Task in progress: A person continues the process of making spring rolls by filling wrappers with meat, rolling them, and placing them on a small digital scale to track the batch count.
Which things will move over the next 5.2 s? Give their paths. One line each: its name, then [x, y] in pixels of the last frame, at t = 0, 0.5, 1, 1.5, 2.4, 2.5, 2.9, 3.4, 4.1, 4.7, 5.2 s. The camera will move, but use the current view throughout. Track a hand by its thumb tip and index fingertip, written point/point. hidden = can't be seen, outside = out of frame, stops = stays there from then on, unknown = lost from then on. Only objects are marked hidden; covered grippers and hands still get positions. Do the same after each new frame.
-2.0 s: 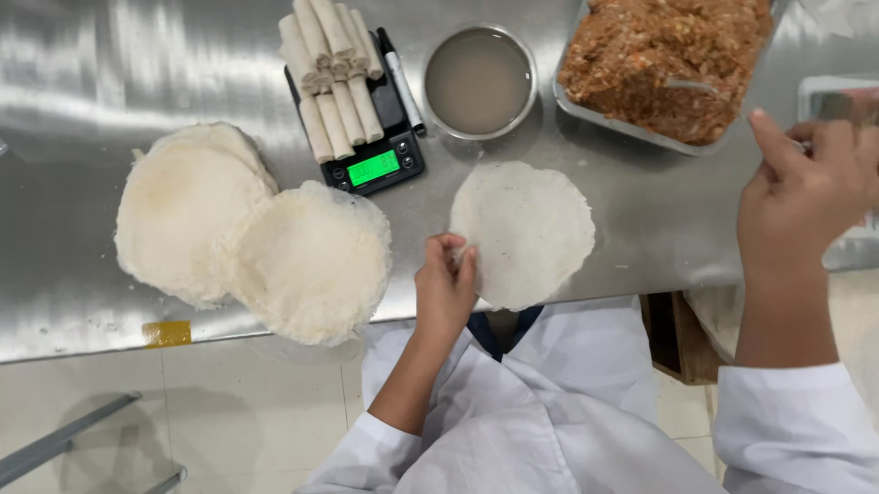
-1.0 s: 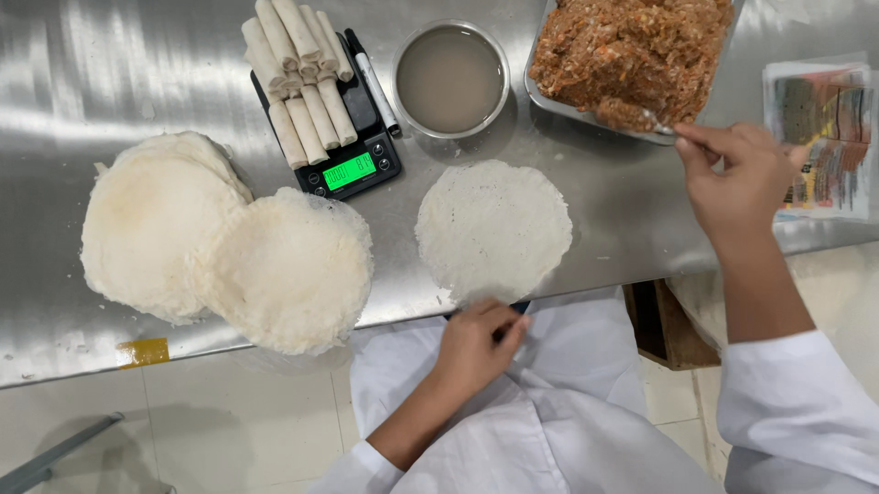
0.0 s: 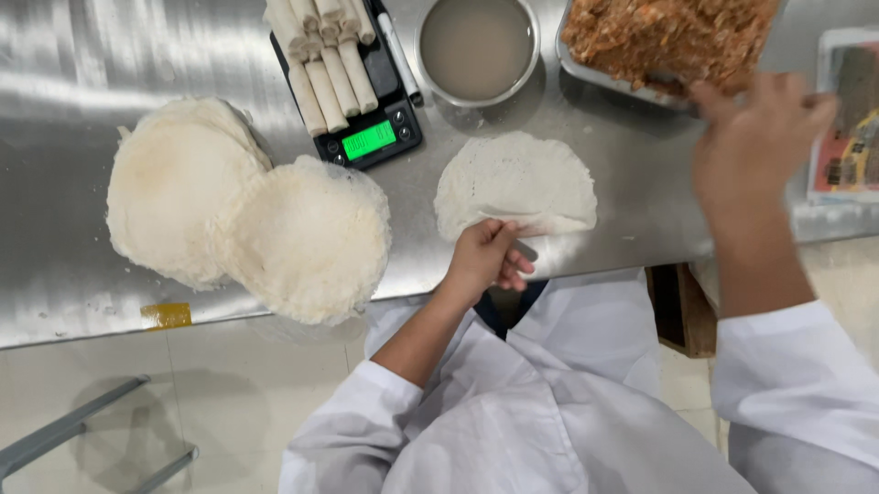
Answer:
metal fork: [698, 93] [724, 114] stops
spring roll wrapper: [515, 189] [519, 187] [517, 191] [517, 189] [516, 192] [515, 193] [514, 192] [513, 178] [506, 201] [506, 204] [510, 213]
left hand: [517, 224]/[523, 235] [520, 237]/[521, 221] [511, 242]/[509, 232] [481, 229]/[472, 213] [504, 234]/[530, 234] [503, 246]/[525, 249] [495, 241]/[505, 205] [501, 224]/[509, 210] [508, 237]/[515, 223] [507, 227]/[509, 221] [511, 229]/[514, 222]
right hand: [734, 120]/[700, 80] [595, 127]/[636, 71] [530, 244]/[521, 230] [508, 236]/[498, 229] [535, 240]/[533, 219] [528, 239]/[527, 217] [530, 234]/[516, 225] [528, 214]/[518, 207] [524, 212]/[525, 214] [567, 112]/[523, 73] [519, 205]/[481, 192]

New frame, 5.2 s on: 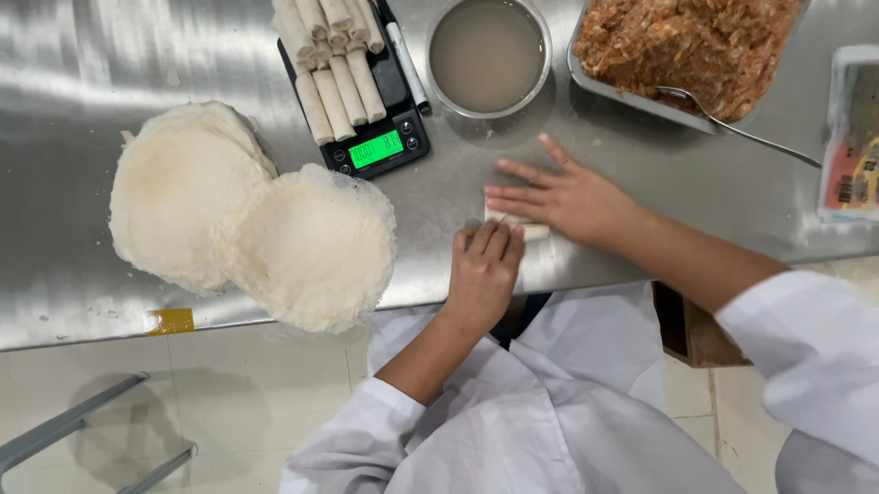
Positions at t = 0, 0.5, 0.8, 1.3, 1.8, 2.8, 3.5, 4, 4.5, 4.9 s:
spring roll wrapper: [518, 224] [514, 212] [524, 213] [511, 207] [511, 191] [504, 220] [377, 76] [384, 80] stops
left hand: [519, 239]/[522, 233] [516, 230]/[517, 227] [515, 235]/[518, 226] [493, 207]/[494, 205] [492, 188]/[496, 186] [487, 240]/[480, 217] [464, 239]/[467, 226] [372, 250]/[368, 250] [443, 248]/[459, 240] [507, 247]/[506, 223]
right hand: [526, 215]/[488, 201] [568, 213]/[525, 206] [580, 198]/[539, 189] [524, 202]/[526, 201] [533, 182]/[517, 178] [513, 231]/[505, 175] [397, 111]/[385, 94] [459, 258]/[444, 236] [547, 246]/[580, 187] [639, 190]/[647, 143]

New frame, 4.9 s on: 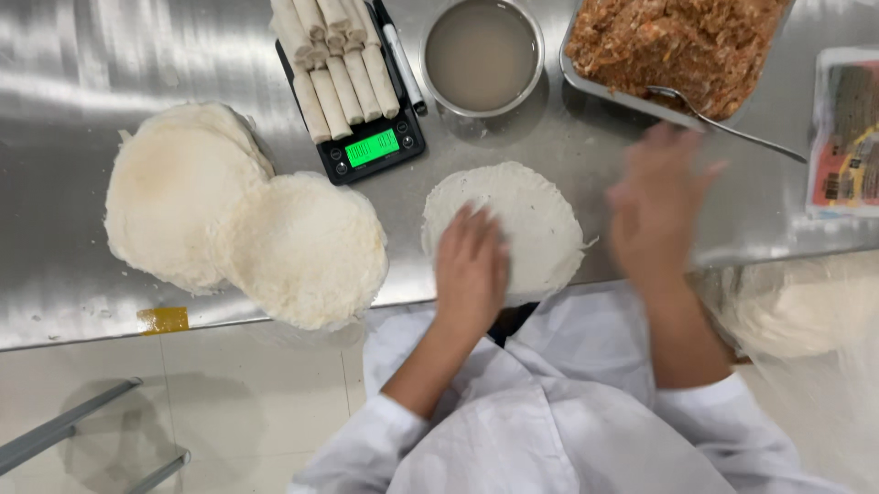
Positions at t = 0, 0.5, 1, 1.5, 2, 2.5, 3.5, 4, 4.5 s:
metal fork: [722, 126] [735, 83] [696, 111] [552, 266] [635, 206] [584, 234] [712, 121] stops
spring roll wrapper: [504, 231] [501, 234] [501, 234] [501, 235] [501, 234] [499, 237] [494, 212] [496, 216] [505, 208]
left hand: [501, 245]/[499, 222] [565, 241]/[528, 186] [531, 324]/[540, 324] [520, 281]/[535, 293] [502, 282]/[511, 279] [506, 289]/[514, 279] [507, 256]/[505, 253] [483, 248]/[480, 232] [476, 262]/[483, 250]
right hand: [629, 189]/[636, 144] [820, 86]/[744, 88] [721, 110]/[696, 109] [573, 268]/[557, 262] [653, 209]/[644, 207] [598, 237]/[588, 229] [589, 184]/[558, 159] [540, 237]/[540, 231] [500, 249]/[483, 249]

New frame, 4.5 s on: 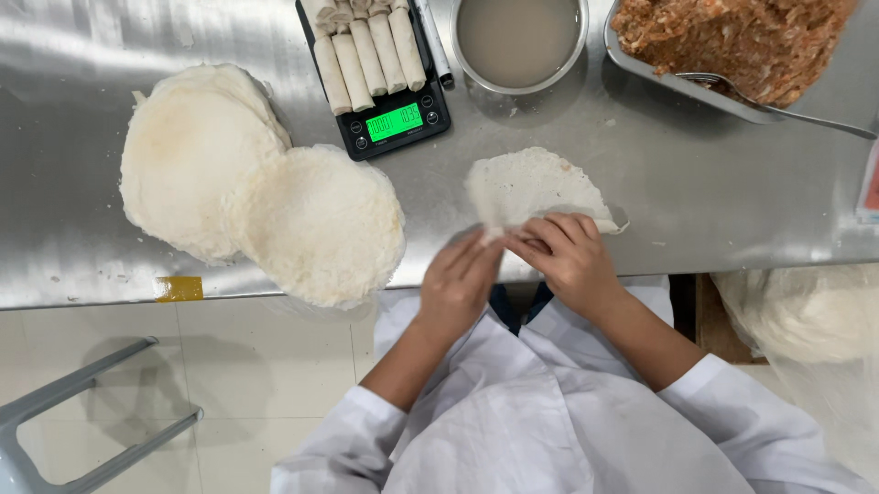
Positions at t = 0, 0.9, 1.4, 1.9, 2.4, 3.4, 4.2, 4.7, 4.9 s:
spring roll wrapper: [533, 195] [531, 196] [526, 187] [524, 214] [526, 208] stops
left hand: [500, 251]/[508, 239] [514, 242]/[527, 232] [507, 219]/[521, 216] [507, 234]/[513, 234] [526, 246]/[537, 225] [516, 234]/[530, 216] stops
right hand: [526, 238]/[507, 238] [537, 245]/[528, 229] [545, 207]/[544, 202] [543, 240]/[546, 232] [552, 210]/[550, 195] [678, 118]/[771, 55] [609, 143]/[549, 126] [541, 202]/[501, 188] [568, 172]/[522, 159]

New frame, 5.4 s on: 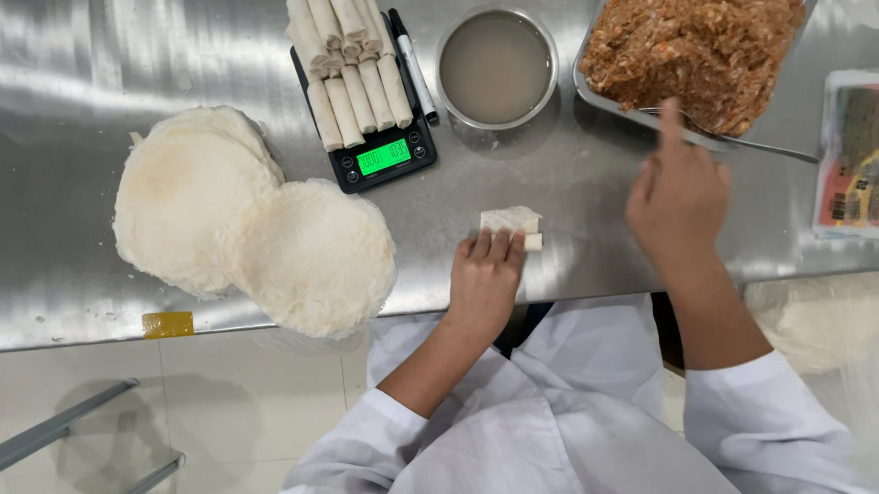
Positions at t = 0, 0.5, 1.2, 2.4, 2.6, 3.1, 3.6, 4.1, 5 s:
spring roll wrapper: [512, 228] [511, 231] [512, 210] [318, 100] [321, 99] [325, 111] stops
thin stack of round wrappers: [313, 258] [313, 258] [313, 258] [313, 258] [313, 258] [322, 259] [530, 246] [538, 236] [547, 241]
left hand: [505, 254]/[519, 235] [507, 247]/[513, 238] [496, 217]/[499, 206] [341, 105]/[300, 79] [353, 98]/[297, 76] [399, 270]/[395, 265] [485, 310]/[501, 313] [495, 284]/[495, 277] [515, 288]/[500, 274]
right hand: [647, 166]/[672, 102] [526, 252]/[523, 244] [529, 217]/[518, 204] [521, 242]/[514, 224] [522, 241]/[515, 223] [502, 268]/[490, 252] [591, 223]/[615, 183] [508, 289]/[507, 281] [518, 270]/[510, 276]

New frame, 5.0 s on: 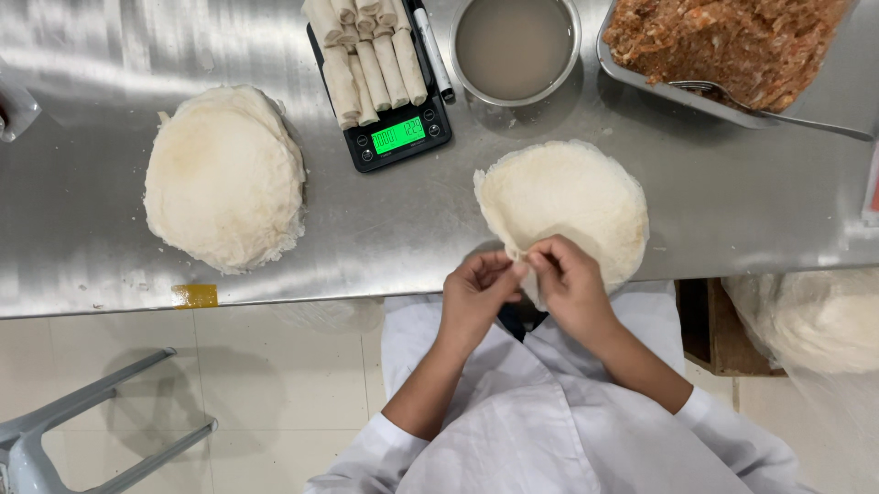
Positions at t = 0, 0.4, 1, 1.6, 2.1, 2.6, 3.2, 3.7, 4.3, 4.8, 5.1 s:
metal fork: [766, 115] [766, 115] [766, 115] [766, 115] [766, 115] [777, 115] [771, 53] [730, 92] [600, 261] [754, 114] [775, 117]
spring roll wrapper: [563, 211] [560, 213] [569, 234] [542, 230] [544, 204] [544, 222] [543, 226] [544, 223] [541, 223] [544, 209] [541, 206]
thin stack of round wrappers: [563, 220] [559, 223] [559, 259] [528, 276] [347, 230] stops
left hand: [529, 269]/[515, 255] [501, 251]/[499, 240] [492, 262]/[501, 232] [467, 260]/[478, 221] [277, 224]/[285, 230] [580, 221]/[550, 178] [597, 256]/[575, 184] [606, 279]/[598, 232] [554, 283]/[559, 289] [547, 253]/[557, 256] [541, 255]/[534, 241]
right hand: [534, 251]/[525, 257] [507, 265]/[523, 244] [542, 248]/[526, 240] [559, 234]/[535, 211] [612, 193]/[607, 209] [856, 135]/[870, 111] [869, 94]/[771, 61] [731, 84]/[734, 83] [618, 264]/[610, 256] [736, 108]/[724, 115] [614, 165]/[620, 166]

